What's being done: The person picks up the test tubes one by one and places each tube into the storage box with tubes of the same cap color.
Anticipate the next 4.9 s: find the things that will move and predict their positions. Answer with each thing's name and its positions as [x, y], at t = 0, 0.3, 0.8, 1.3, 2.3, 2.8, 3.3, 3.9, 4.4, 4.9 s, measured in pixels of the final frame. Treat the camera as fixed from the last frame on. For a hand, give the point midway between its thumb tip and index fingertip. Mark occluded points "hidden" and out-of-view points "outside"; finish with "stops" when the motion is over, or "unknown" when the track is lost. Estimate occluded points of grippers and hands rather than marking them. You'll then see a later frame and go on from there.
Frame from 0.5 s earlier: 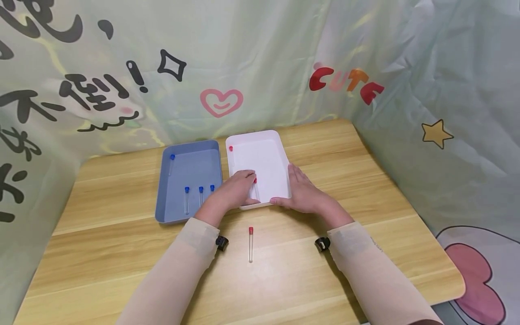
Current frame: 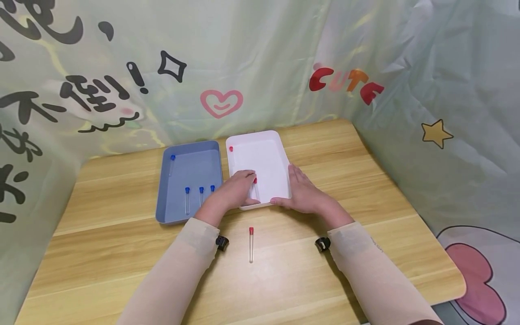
left hand: [262, 189] [262, 189] [262, 189] [262, 186] [251, 190] [249, 204] [250, 216] [251, 229] [253, 238] [255, 241]

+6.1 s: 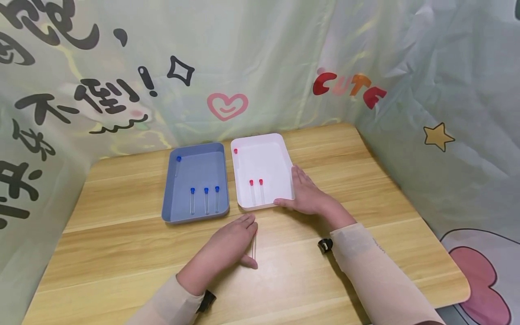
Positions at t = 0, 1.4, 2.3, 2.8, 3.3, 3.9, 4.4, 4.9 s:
clear test tube with red cap: [254, 245] [250, 246] [247, 235] [248, 223] [249, 214] [252, 204] [254, 199] [253, 192]
left hand: [260, 247] [257, 246] [253, 234] [253, 223] [256, 214] [259, 204] [259, 200] [261, 195]

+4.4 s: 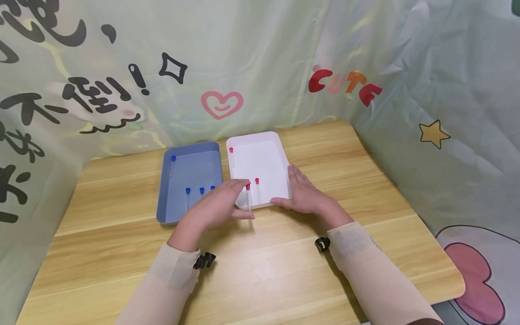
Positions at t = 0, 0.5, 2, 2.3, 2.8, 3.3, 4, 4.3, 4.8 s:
clear test tube with red cap: [249, 199] [249, 192] [263, 185] [265, 185] stops
left hand: [255, 199] [257, 194] [270, 188] stops

